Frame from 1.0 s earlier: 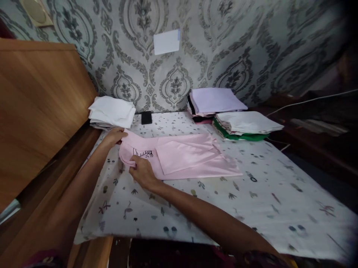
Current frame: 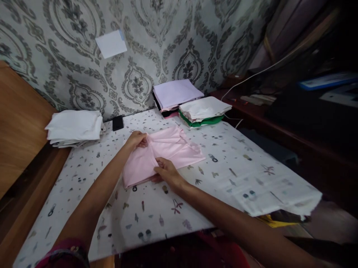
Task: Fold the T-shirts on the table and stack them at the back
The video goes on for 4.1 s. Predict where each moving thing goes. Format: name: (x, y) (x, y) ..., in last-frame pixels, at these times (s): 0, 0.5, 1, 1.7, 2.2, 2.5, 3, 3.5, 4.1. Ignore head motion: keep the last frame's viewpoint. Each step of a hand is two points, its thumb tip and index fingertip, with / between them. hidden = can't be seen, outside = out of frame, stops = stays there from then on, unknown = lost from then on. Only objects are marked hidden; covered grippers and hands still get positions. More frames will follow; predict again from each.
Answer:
pink T-shirt: (162, 154) (161, 154) (160, 154) (155, 151) (157, 154) stops
left hand: (148, 135)/(145, 137) (149, 145)/(149, 139) (145, 143)/(147, 137) (139, 167)/(142, 157) (126, 138)/(128, 137) (125, 138)/(127, 140) (127, 184)/(124, 178) (126, 184)/(125, 179) (118, 170)/(116, 169)
right hand: (154, 169)/(148, 162) (155, 170)/(149, 158) (154, 168)/(151, 164) (157, 160)/(152, 154) (137, 148)/(142, 139) (137, 149)/(143, 139) (133, 148)/(138, 139) (124, 162)/(127, 151) (126, 155)/(130, 146)

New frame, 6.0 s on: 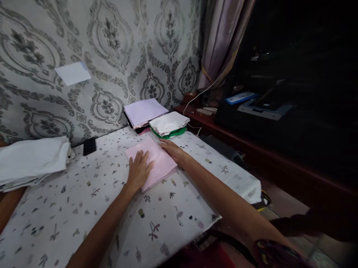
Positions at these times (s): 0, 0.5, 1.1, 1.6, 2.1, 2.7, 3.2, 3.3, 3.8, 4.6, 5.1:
pink T-shirt: (152, 161) (147, 160) (152, 160) (153, 162) (149, 160) (149, 163) (124, 185) (122, 186) (124, 185) (126, 165) (144, 106)
left hand: (152, 161)/(147, 152) (150, 165)/(151, 156) (141, 147)/(141, 140) (151, 139)/(151, 135) (163, 173)/(160, 159) (139, 168)/(137, 167) (98, 191)/(99, 187) (91, 191)/(91, 190) (98, 190)/(97, 189) (109, 166)/(106, 163) (131, 109)/(128, 104)
right hand: (156, 144)/(156, 139) (149, 156)/(146, 152) (139, 172)/(145, 155) (139, 173)/(144, 157) (157, 145)/(153, 144) (161, 152)/(159, 148) (144, 158)/(143, 153) (136, 157)/(136, 155) (130, 152)/(129, 153) (140, 143)/(139, 142) (157, 97)/(154, 95)

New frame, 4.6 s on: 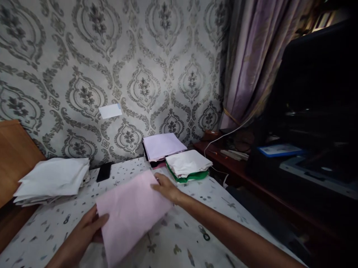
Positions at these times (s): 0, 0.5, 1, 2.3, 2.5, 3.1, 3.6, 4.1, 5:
pink T-shirt: (133, 212) (163, 142) (165, 141) (159, 144) stops
white T-shirt with small black logo: (53, 176) (53, 176) (53, 176) (61, 190) (64, 195) (116, 240) (109, 209) (110, 208) outside
left hand: (114, 210)/(113, 201) (149, 143)/(148, 138) (144, 151)/(142, 146) unknown
right hand: (152, 185)/(151, 182) (176, 135)/(174, 132) (151, 146)/(153, 141) (111, 184)/(116, 183) (120, 181)/(113, 185) (146, 244)/(148, 225) (156, 187)/(157, 172) (134, 189)/(131, 189) outside

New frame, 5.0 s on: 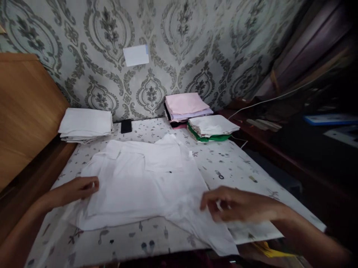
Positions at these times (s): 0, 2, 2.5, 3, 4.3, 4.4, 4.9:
white T-shirt with small black logo: (144, 182) (140, 174) (142, 174) (139, 173) (141, 177) stops
left hand: (99, 185)/(94, 189) (83, 199)/(75, 203) (64, 214)/(60, 211) (72, 231)/(76, 220) (112, 185)/(117, 171) (117, 176)/(119, 164) (110, 160)/(111, 152)
right hand: (208, 210)/(202, 208) (197, 204)/(205, 209) (208, 228)/(204, 227) (211, 258)/(210, 260) unknown

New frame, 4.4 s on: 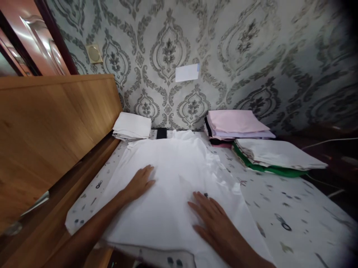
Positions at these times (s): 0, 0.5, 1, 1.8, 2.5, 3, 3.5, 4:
left hand: (151, 178)/(154, 167) (145, 161)/(147, 154) (142, 151)/(142, 147) (141, 149)/(141, 146) (133, 143)/(133, 140) (140, 147)/(139, 144) (125, 147)/(125, 144) (130, 142)/(129, 143)
right hand: (197, 222)/(189, 205) (194, 197)/(187, 187) (213, 157)/(214, 152) (199, 144)/(198, 142) unknown

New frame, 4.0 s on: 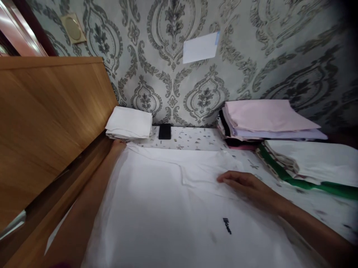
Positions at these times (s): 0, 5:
white T-shirt with small black logo: (176, 208) (161, 216)
left hand: (126, 144)/(126, 145) (125, 164)/(114, 163)
right hand: (223, 178)/(218, 183) (240, 192)/(250, 197)

